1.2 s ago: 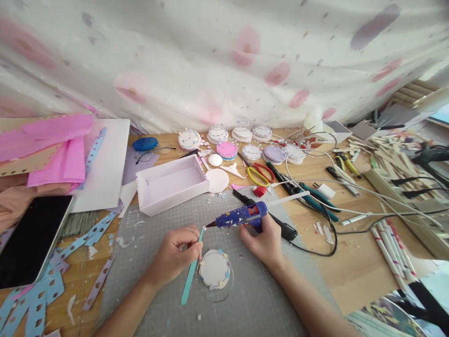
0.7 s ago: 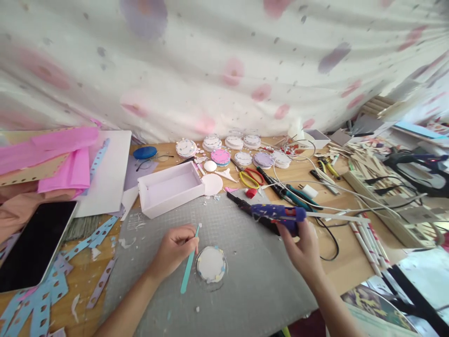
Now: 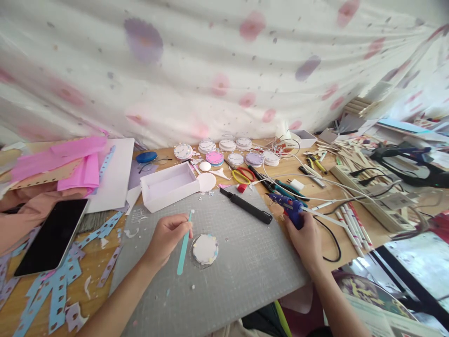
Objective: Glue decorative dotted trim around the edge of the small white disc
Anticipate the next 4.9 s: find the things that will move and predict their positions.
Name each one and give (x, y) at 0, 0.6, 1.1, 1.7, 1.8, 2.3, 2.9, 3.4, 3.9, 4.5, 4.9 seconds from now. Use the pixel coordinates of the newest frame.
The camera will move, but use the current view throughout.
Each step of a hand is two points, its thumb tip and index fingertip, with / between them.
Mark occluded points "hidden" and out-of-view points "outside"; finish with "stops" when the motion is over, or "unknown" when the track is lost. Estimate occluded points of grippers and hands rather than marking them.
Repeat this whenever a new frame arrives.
teal tweezers: (185, 244) (216, 239) (239, 209) (231, 213) (230, 213) (225, 216) (224, 215) stops
small white disc with dotted trim: (205, 249) (205, 249) (205, 249) (203, 240) stops
left hand: (191, 224)/(189, 239) (213, 221)/(209, 236) (200, 249)/(198, 228) (202, 255)/(201, 222) (202, 253)/(201, 225) (201, 251)/(201, 227) stops
right hand: (285, 215)/(295, 216) (223, 240)/(222, 242) (232, 206)/(236, 208) (224, 211)/(228, 214) (224, 212)/(228, 214) (220, 216)/(224, 217) (219, 217)/(222, 218) (219, 217)/(223, 217) (221, 216)/(225, 217) stops

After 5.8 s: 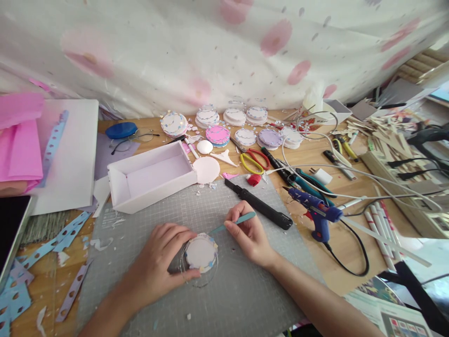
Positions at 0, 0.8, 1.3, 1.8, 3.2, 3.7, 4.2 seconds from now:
teal tweezers: (233, 222) (233, 223) (232, 223) (237, 217) (243, 214) stops
small white disc with dotted trim: (201, 253) (201, 253) (200, 253) (200, 254) (190, 262) stops
right hand: (228, 222)/(234, 223) (228, 222)/(235, 224) (227, 223)/(233, 225) (230, 217)/(238, 218) (240, 212)/(246, 210) (239, 211)/(246, 210) (235, 218)/(246, 213)

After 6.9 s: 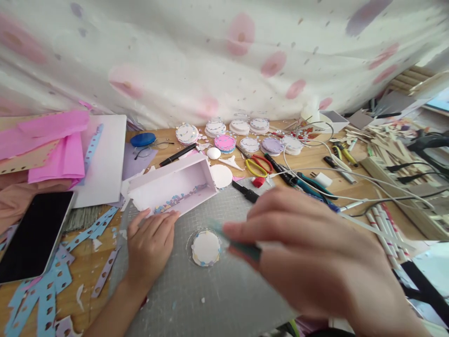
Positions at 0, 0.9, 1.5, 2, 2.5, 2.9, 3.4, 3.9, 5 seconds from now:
teal tweezers: (235, 242) (212, 190) (249, 197) (241, 202) (237, 203) (233, 203) (236, 206) (236, 207) (218, 287)
white rectangular paper box: (173, 189) (172, 189) (171, 180) stops
tiny cream paper trim piece: hidden hidden (222, 193) (211, 202) (207, 203) (200, 199) (207, 202) (207, 203) (195, 251)
left hand: (173, 221)/(182, 217) (169, 220)/(180, 216) (163, 203)/(171, 197) (207, 205)/(209, 201) (204, 205)/(206, 207) (199, 200)/(199, 204) (203, 203)/(206, 203) (206, 205)/(208, 210) (216, 273)/(204, 313)
right hand: (242, 251)/(262, 280) (203, 189)/(211, 192) (244, 194)/(260, 199) (236, 200)/(252, 203) (231, 200)/(248, 203) (227, 201)/(237, 207) (230, 205)/(247, 208) (229, 207)/(246, 208) unknown

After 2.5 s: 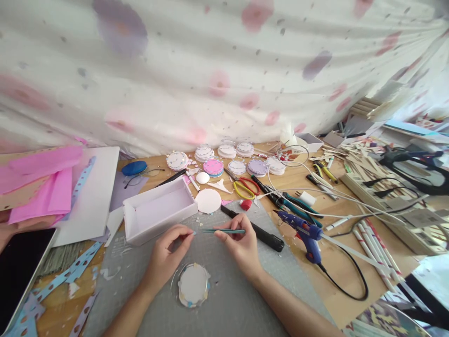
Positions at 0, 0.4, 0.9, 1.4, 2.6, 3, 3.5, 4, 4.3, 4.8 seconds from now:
blue hot glue gun: (304, 229) (304, 229) (304, 229) (304, 229) (304, 229) (304, 229) (314, 229) (235, 240) (235, 239) (231, 241)
teal tweezers: (223, 231) (221, 231) (223, 235) (222, 235) (199, 335) outside (159, 291) (169, 293) stops
tiny cream paper trim piece: (194, 232) (188, 228) (195, 232) (195, 233) (176, 292) (133, 308) (168, 240) (186, 245) (188, 248) (189, 250)
left hand: (192, 235)/(194, 236) (187, 230)/(187, 234) (191, 232)/(194, 232) (194, 235)/(196, 239) (197, 317)/outside outside (169, 256)/(164, 283) (182, 263)/(174, 286) (181, 266)/(172, 291) (181, 268)/(170, 289)
right hand: (217, 229)/(235, 230) (215, 229)/(225, 234) (217, 234)/(234, 236) (216, 236)/(232, 236) unknown

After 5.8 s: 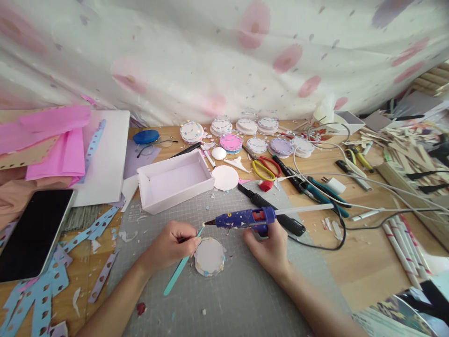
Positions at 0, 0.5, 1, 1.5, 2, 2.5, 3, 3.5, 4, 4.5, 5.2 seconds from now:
blue hot glue gun: (247, 219) (247, 220) (248, 219) (249, 219) (339, 214) (350, 222) stops
teal tweezers: (182, 263) (182, 263) (183, 263) (181, 265) (170, 306) outside outside (268, 265) (258, 250) (255, 243) (253, 242)
tiny cream paper trim piece: (203, 224) (203, 224) (204, 225) (202, 225) (193, 241) (196, 271) (251, 260) (236, 226) (226, 237) stops
left hand: (196, 240)/(181, 254) (196, 240)/(180, 253) (196, 241)/(180, 254) (196, 241)/(182, 256) (189, 264)/(177, 302) (199, 306)/outside (260, 285)/(248, 331) (224, 258)/(227, 269) (218, 272)/(212, 229) (213, 262)/(212, 229) (213, 263)/(213, 229)
right hand: (251, 226)/(251, 222) (251, 227)/(250, 223) (252, 226)/(251, 224) (252, 225)/(253, 224) (320, 223)/(328, 218) (339, 237)/(351, 237) (272, 336)/outside (259, 259)/(269, 274) (256, 245)/(261, 250) (254, 237)/(259, 242) (251, 235)/(257, 241)

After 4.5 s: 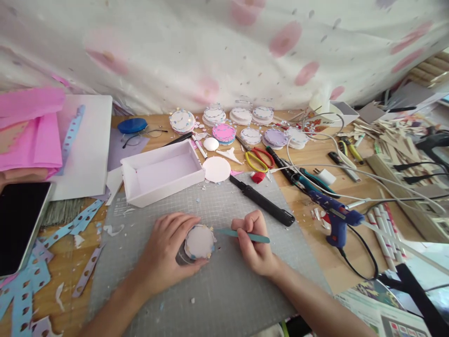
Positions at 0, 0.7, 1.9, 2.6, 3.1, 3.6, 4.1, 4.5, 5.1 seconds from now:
teal tweezers: (243, 235) (241, 234) (247, 227) (249, 221) (226, 207) (225, 217) (226, 220) (225, 225) (224, 211)
left hand: (202, 254)/(201, 222) (202, 255)/(202, 222) (203, 261)/(199, 221) (200, 259)/(193, 216) (197, 252)/(201, 220) (193, 257)/(200, 225) (198, 258)/(202, 221) (196, 252)/(203, 221) (198, 257)/(201, 223)
right hand: (242, 230)/(248, 234) (240, 228)/(246, 233) (246, 221)/(251, 227) (249, 216)/(248, 218) (216, 220)/(210, 217) (208, 228)/(212, 225) (211, 225)/(214, 227) (213, 225)/(215, 228) (209, 224)/(218, 229)

